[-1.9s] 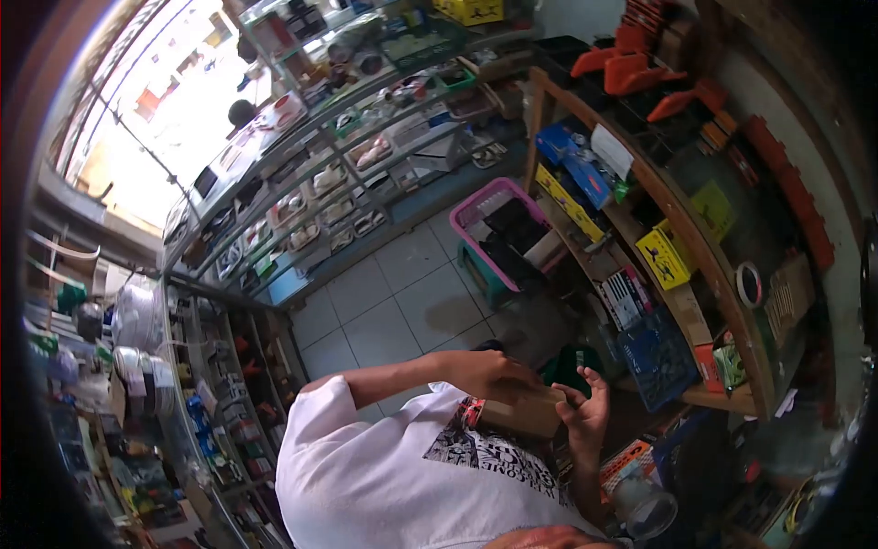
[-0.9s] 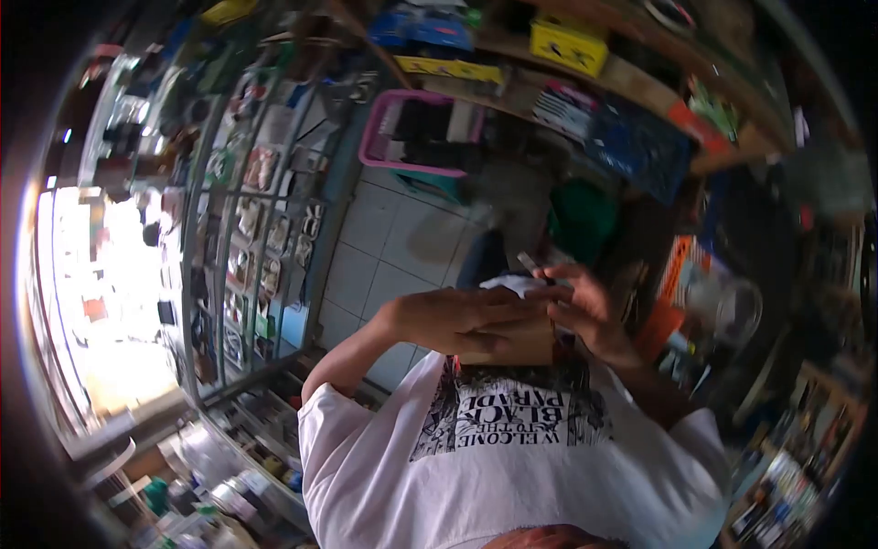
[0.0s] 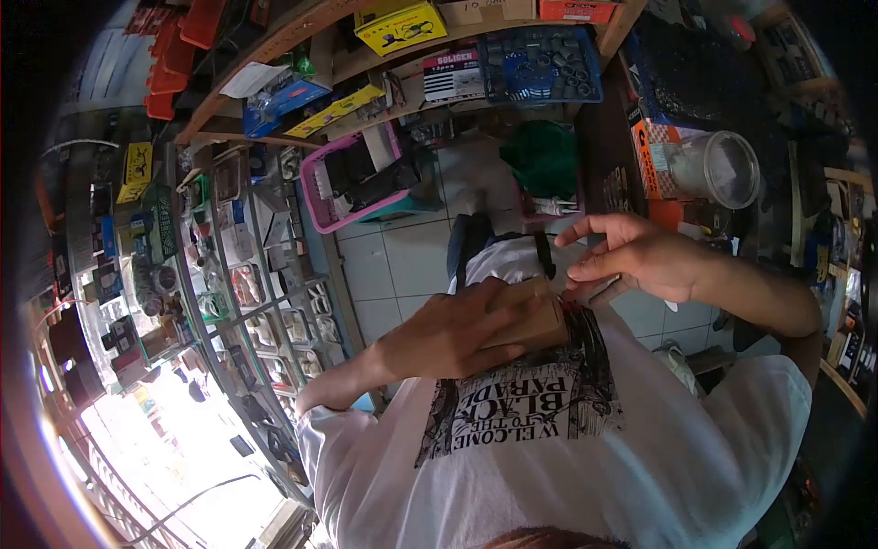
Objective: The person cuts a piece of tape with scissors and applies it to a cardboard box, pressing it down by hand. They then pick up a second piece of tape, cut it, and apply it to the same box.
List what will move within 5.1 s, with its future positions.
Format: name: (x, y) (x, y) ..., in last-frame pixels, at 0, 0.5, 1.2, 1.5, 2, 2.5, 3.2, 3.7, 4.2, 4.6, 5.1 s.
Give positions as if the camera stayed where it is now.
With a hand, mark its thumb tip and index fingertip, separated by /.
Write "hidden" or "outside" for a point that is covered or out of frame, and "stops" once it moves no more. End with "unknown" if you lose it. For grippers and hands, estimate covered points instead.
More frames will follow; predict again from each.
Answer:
left hand: (516, 356)/(533, 303) (513, 339)/(526, 290) (506, 348)/(520, 299) (507, 348)/(517, 289) (504, 346)/(526, 300) (511, 339)/(532, 296) (503, 335)/(524, 296) (507, 347)/(536, 307) (511, 341)/(533, 302) (515, 334)/(536, 300) (516, 340)/(525, 282)
right hand: (575, 274)/(560, 248) (553, 279)/(550, 252) (538, 290)/(543, 263) (543, 296)/(545, 274) (551, 289)/(543, 266) (551, 292)/(556, 279) (553, 301)/(533, 272) (565, 304)/(560, 309) (568, 306)/(556, 307) (573, 302)/(564, 300) (577, 304)/(556, 306)

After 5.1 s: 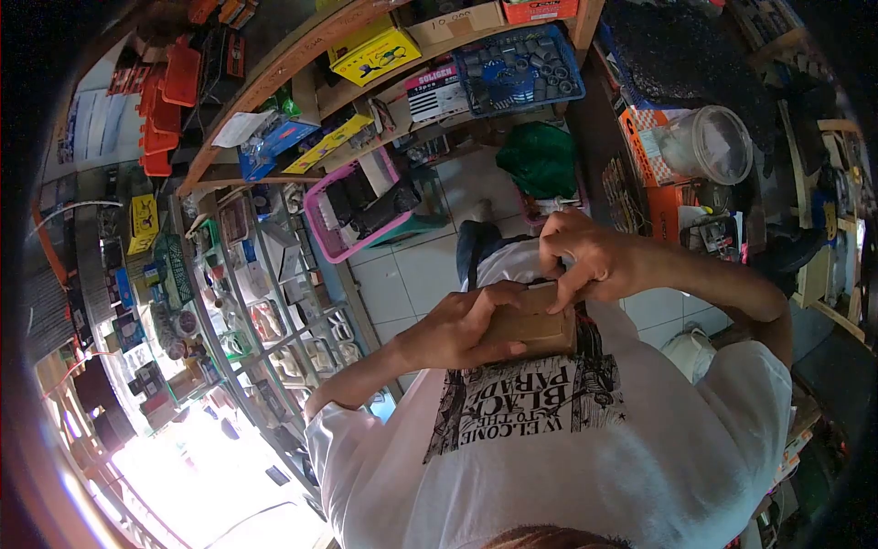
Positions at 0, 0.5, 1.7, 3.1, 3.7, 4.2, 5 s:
small brown cardboard box: (530, 321) (529, 327) (485, 358) (467, 357) (471, 379) (488, 346) (559, 358)
left hand: (520, 351)/(521, 295) (519, 358)/(517, 296) (476, 393)/(468, 333) (463, 409)/(494, 372) (466, 439)/(496, 387) (458, 427)/(477, 341) (464, 421)/(520, 297)
right hand: (576, 309)/(554, 314) (581, 312)/(560, 319) (543, 352)/(521, 370) (553, 369)/(531, 372) (566, 379)/(536, 392) (625, 252)/(621, 195) (575, 246)/(573, 227)

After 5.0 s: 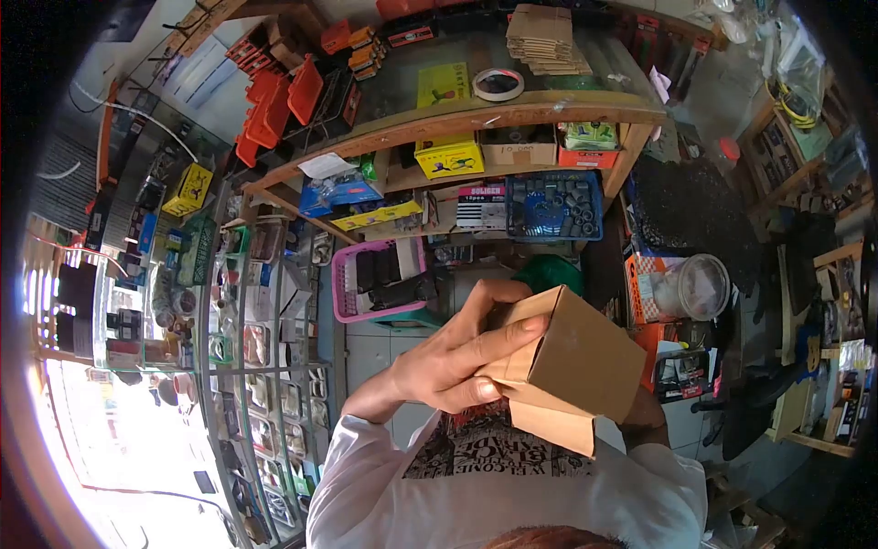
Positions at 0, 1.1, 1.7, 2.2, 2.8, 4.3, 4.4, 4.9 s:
small brown cardboard box: (560, 364) (572, 383) (565, 388) (548, 386) (562, 402) (558, 304) (546, 269) (418, 117)
left hand: (492, 401)/(545, 327) (529, 441)/(565, 363) (524, 441)/(550, 376) (500, 443)/(533, 373) (520, 451)/(539, 390) (522, 322)/(526, 248) (509, 263)/(508, 216) (414, 107)/(402, 81)
right hand: (568, 344)/(569, 331) (574, 352)/(575, 336) (563, 373)/(563, 355) (550, 350)/(550, 331) (558, 362)/(558, 340) (527, 330)/(530, 293) (531, 306)/(536, 266) (518, 229)/(506, 224)

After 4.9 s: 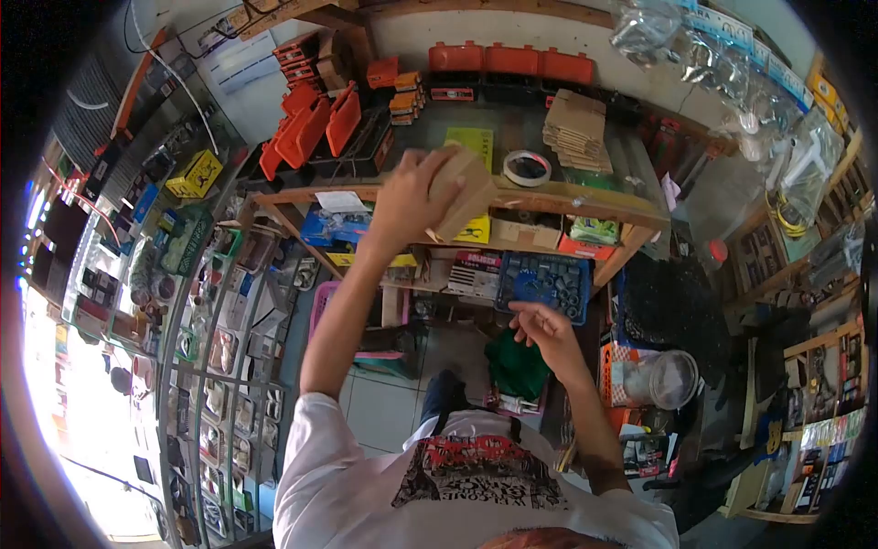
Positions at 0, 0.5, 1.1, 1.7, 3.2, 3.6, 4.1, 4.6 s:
small brown cardboard box: (458, 192) (435, 137) stops
roll of clear tape: (527, 167) (527, 167) (486, 144) (438, 132) (408, 287) (403, 306) (395, 309) (391, 304)
left hand: (458, 182)/(451, 151) (460, 111)/(438, 97) (438, 157)/(442, 122) (413, 120)/(413, 107) (411, 265)/(409, 260) (408, 284)/(407, 279) (400, 277)/(395, 277) (397, 267)/(393, 270)
right hand: (523, 315)/(511, 307) (521, 182)/(525, 165) (463, 159)/(475, 146) (409, 147)/(426, 136) (389, 295)/(400, 299) (398, 319)/(399, 312) (524, 177)/(533, 164) (549, 179)/(544, 155)

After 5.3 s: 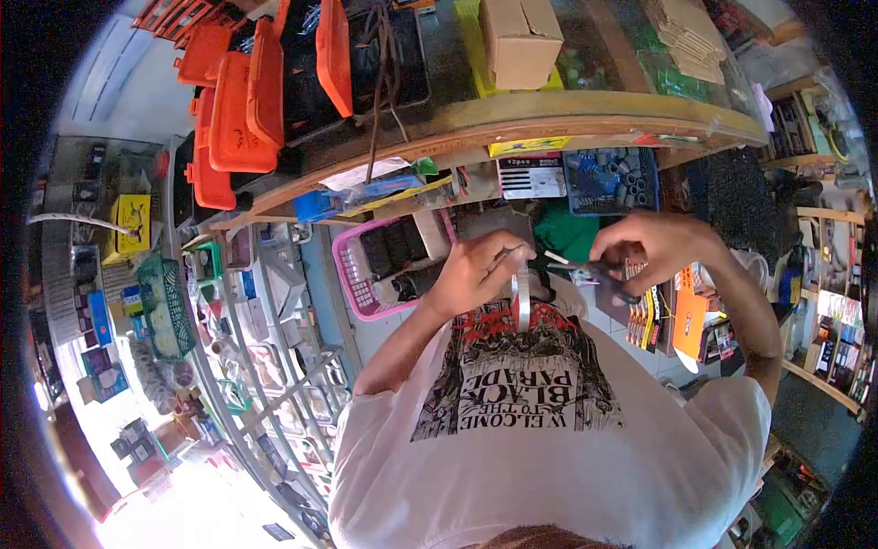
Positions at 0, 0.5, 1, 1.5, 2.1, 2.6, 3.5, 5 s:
roll of clear tape: (521, 296) (519, 298) (521, 297) (507, 293) (495, 262) (486, 282) (465, 266) (529, 214)
black-handled scissors: (593, 272) (572, 274) (571, 271) (634, 139) (625, 72) (641, 74) stops
cut piece of clear tape: hidden hidden (507, 261) (492, 262) (456, 254) (423, 364) (445, 359) (380, 184)
left hand: (522, 255)/(521, 253) (519, 276)/(520, 254) (523, 284)/(513, 232) (507, 275)/(493, 237) (523, 304)/(465, 238) (543, 318)/(423, 346) (506, 318)/(441, 180) (523, 276)/(368, 150)
right hand: (628, 294)/(596, 260) (605, 287)/(579, 273) (603, 285)/(581, 267) (660, 169)/(659, 136) (648, 87)/(649, 71) (541, 277)/(521, 201) (513, 246)/(505, 220) (543, 292)/(544, 263)

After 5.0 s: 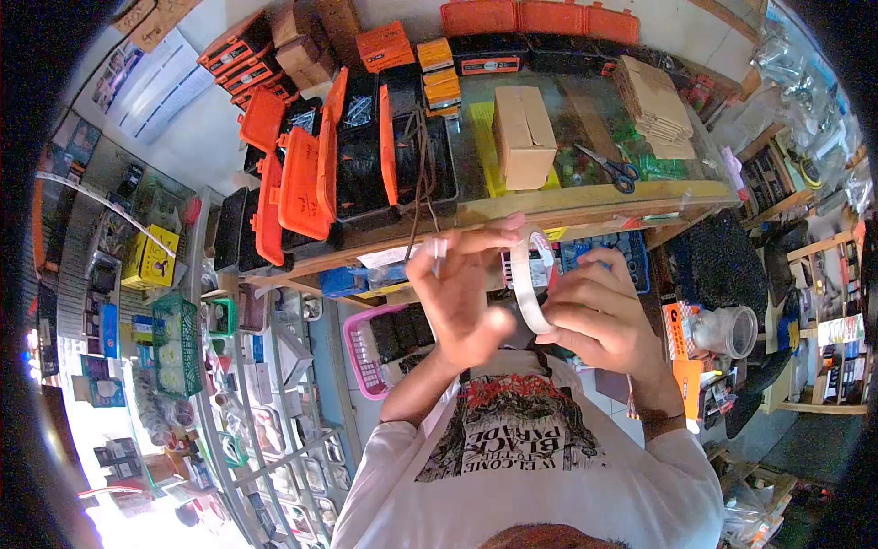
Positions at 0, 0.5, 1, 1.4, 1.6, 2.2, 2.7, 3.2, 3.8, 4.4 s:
roll of clear tape: (532, 280) (533, 276) (570, 229) (585, 225) (592, 198) (588, 171) stops
cut piece of clear tape: (438, 253) (413, 247) (463, 250) (492, 235) (516, 223) (543, 239) (545, 264) (566, 266) (568, 264) (575, 259)
left hand: (529, 319)/(432, 229) (495, 254)/(424, 227) (512, 229)/(476, 241) (522, 214)/(497, 228) (545, 211)/(518, 212) (578, 246)/(551, 230) (556, 274)/(549, 236) (558, 285)/(561, 244) (570, 297)/(570, 258) (570, 277)/(573, 235)
right hand: (543, 342)/(543, 316) (551, 331)/(538, 310) (559, 270)/(564, 248) (569, 260)/(568, 241) (589, 233)/(587, 216) (601, 205)/(596, 190) (597, 210)/(591, 184) (575, 265)/(569, 233) (577, 278)/(574, 265) (578, 258)/(574, 247)

